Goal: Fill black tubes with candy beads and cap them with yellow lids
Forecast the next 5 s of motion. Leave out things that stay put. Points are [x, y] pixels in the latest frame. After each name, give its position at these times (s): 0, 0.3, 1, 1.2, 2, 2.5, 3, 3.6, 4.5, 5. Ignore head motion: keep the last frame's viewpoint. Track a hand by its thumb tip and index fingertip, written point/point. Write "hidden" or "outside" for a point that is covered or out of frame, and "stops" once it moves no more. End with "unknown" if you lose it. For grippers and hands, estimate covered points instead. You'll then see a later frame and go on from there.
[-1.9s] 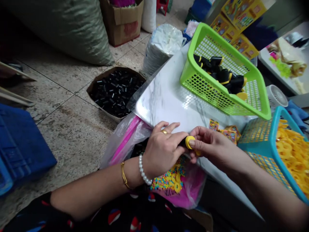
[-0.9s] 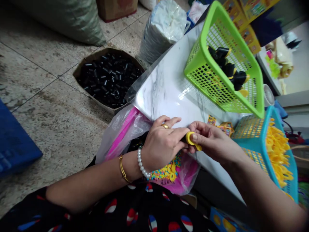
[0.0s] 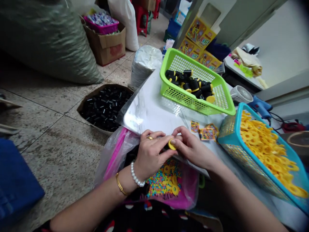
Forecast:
black plastic tube: [167, 146] [168, 148] [178, 143] [212, 114] hidden hidden hidden hidden hidden hidden
yellow plastic lid: [172, 144] [173, 146] [207, 122] [223, 111] hidden hidden hidden hidden hidden hidden
black plastic tube: hidden hidden hidden hidden hidden hidden hidden [162, 175] [160, 170] [166, 147]
left hand: [177, 151]/[175, 140] [175, 152]/[176, 143] [169, 156]/[173, 144] [155, 150]/[161, 139] [150, 154]/[155, 153] [148, 145]/[145, 144] [151, 152]/[152, 149] [153, 156]/[155, 155] [164, 183]/[167, 172] [168, 152]/[169, 142]
right hand: [170, 141]/[172, 140] [178, 136]/[169, 139] [179, 134]/[176, 134] [215, 116]/[207, 112] [233, 90]/[230, 78] [184, 205]/[179, 200] [159, 177]/[159, 174] [166, 178]/[158, 167] [160, 170]/[157, 161] [166, 177]/[160, 175]

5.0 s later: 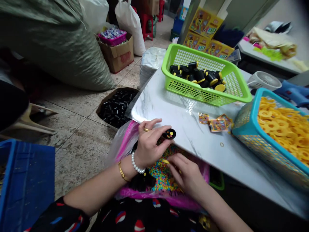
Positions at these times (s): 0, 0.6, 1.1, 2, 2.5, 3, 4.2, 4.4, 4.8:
yellow plastic lid: [166, 162] [175, 130] [174, 132] [176, 129] hidden hidden hidden hidden hidden
black plastic tube: hidden hidden hidden hidden hidden [150, 187] [167, 166] [175, 167] [175, 139]
left hand: [172, 139]/[172, 129] [179, 140]/[175, 126] [179, 137]/[177, 121] [175, 140]/[174, 130] [162, 148]/[164, 151] [167, 144]/[160, 157] [173, 164]/[173, 157] [179, 178]/[185, 160] [178, 145]/[176, 132]
right hand: [172, 165]/[166, 163] [177, 130]/[179, 129] [176, 128]/[180, 130] [171, 139]/[170, 129] [265, 104]/[270, 106] [174, 183]/[172, 175] [167, 171]/[166, 164] [177, 169]/[180, 161] [180, 175]/[180, 178]

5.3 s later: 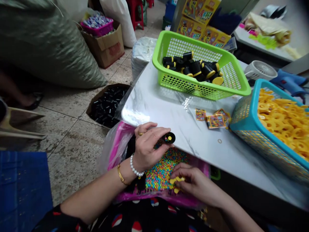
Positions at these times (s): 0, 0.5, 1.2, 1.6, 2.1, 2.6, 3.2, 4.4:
black plastic tube: [168, 138] [169, 142] [169, 145] [172, 139] [171, 140] [166, 140] [165, 139] [164, 144]
yellow plastic lid: hidden hidden hidden hidden [186, 160] [175, 137] [175, 137] [173, 139]
left hand: [173, 144]/[170, 132] [174, 148]/[171, 136] [175, 150]/[172, 138] [176, 142]/[172, 133] [176, 144]/[173, 134] [175, 143]/[173, 133] [176, 143]/[174, 133] [180, 145]/[177, 131]
right hand: [178, 185]/[172, 184] [171, 163]/[167, 164] [181, 170]/[177, 170] [178, 172]/[178, 170] [189, 160]/[187, 154] [179, 136]/[183, 136] [178, 135]/[180, 135] [171, 138]/[178, 135]

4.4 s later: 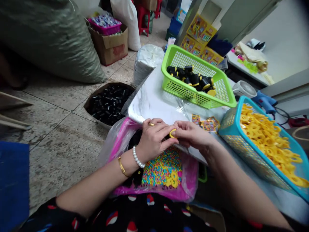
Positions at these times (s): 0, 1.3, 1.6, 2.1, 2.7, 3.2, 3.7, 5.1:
black plastic tube: hidden [150, 188] [141, 179] [158, 175] [187, 168] [183, 140] [179, 131] [169, 130]
yellow plastic lid: hidden hidden hidden hidden hidden hidden [191, 152] [174, 130]
left hand: [179, 139]/[176, 128] [150, 142]/[153, 152] [159, 150]/[155, 155] [172, 160]/[161, 162] [181, 177]/[186, 159] [176, 142]/[176, 133] [176, 137]/[176, 128] [180, 136]/[177, 127]
right hand: [172, 132]/[177, 131] [213, 154]/[210, 152] [139, 180]/[138, 168] [163, 166]/[159, 163] [178, 169]/[180, 161] [172, 179]/[173, 181] [194, 146]/[192, 135] [175, 126]/[178, 126]

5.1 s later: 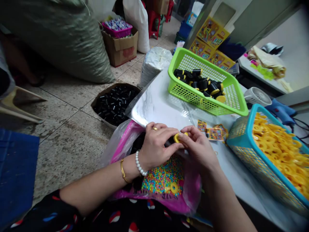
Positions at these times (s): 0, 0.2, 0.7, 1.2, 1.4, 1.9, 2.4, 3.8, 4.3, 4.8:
black plastic tube: [171, 139] [170, 142] [167, 140] [164, 142] [162, 141] [165, 142] [170, 140] hidden hidden hidden
left hand: [183, 145]/[180, 135] [181, 144]/[180, 137] [182, 147]/[176, 137] [179, 147]/[176, 139] [175, 144]/[178, 140] [180, 146]/[178, 137] [180, 145]/[182, 135] [171, 157]/[157, 163] [166, 146]/[162, 150] [163, 143]/[161, 146]
right hand: [179, 134]/[182, 134] [174, 135]/[178, 133] [178, 140]/[178, 134] [174, 138]/[178, 134] [174, 138]/[178, 135] [176, 138]/[179, 136] [174, 138]/[178, 135] unknown

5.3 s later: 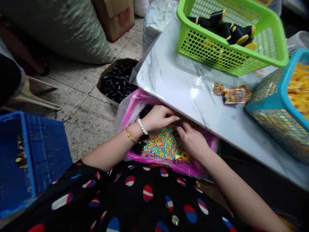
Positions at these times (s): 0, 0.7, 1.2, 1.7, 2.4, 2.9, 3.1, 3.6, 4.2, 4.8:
black plastic tube: [178, 128] [190, 138] [181, 132] [172, 133] [176, 133] [179, 136] [182, 137] [176, 141] [183, 147] [192, 99]
yellow plastic lid: [184, 156] [184, 156] [186, 152] [189, 147] [186, 142] [194, 148] [194, 145] [193, 144] [203, 146] [210, 114]
left hand: [178, 119]/[174, 123] [189, 149]/[197, 138] [185, 145]/[184, 134] [174, 144]/[172, 134] [178, 144]/[179, 133] [179, 148]/[185, 138] [181, 146]/[186, 138] [175, 147]/[178, 142] [179, 155]/[188, 149] [195, 108]/[191, 96]
right hand: [179, 136]/[175, 133] [187, 148]/[193, 133] [183, 151]/[180, 151] [190, 149]/[186, 148] [192, 146]/[189, 143] [200, 150]/[199, 150] [200, 148]/[199, 147] [201, 148]/[198, 147] [210, 149]/[209, 148] [216, 114]/[217, 114]

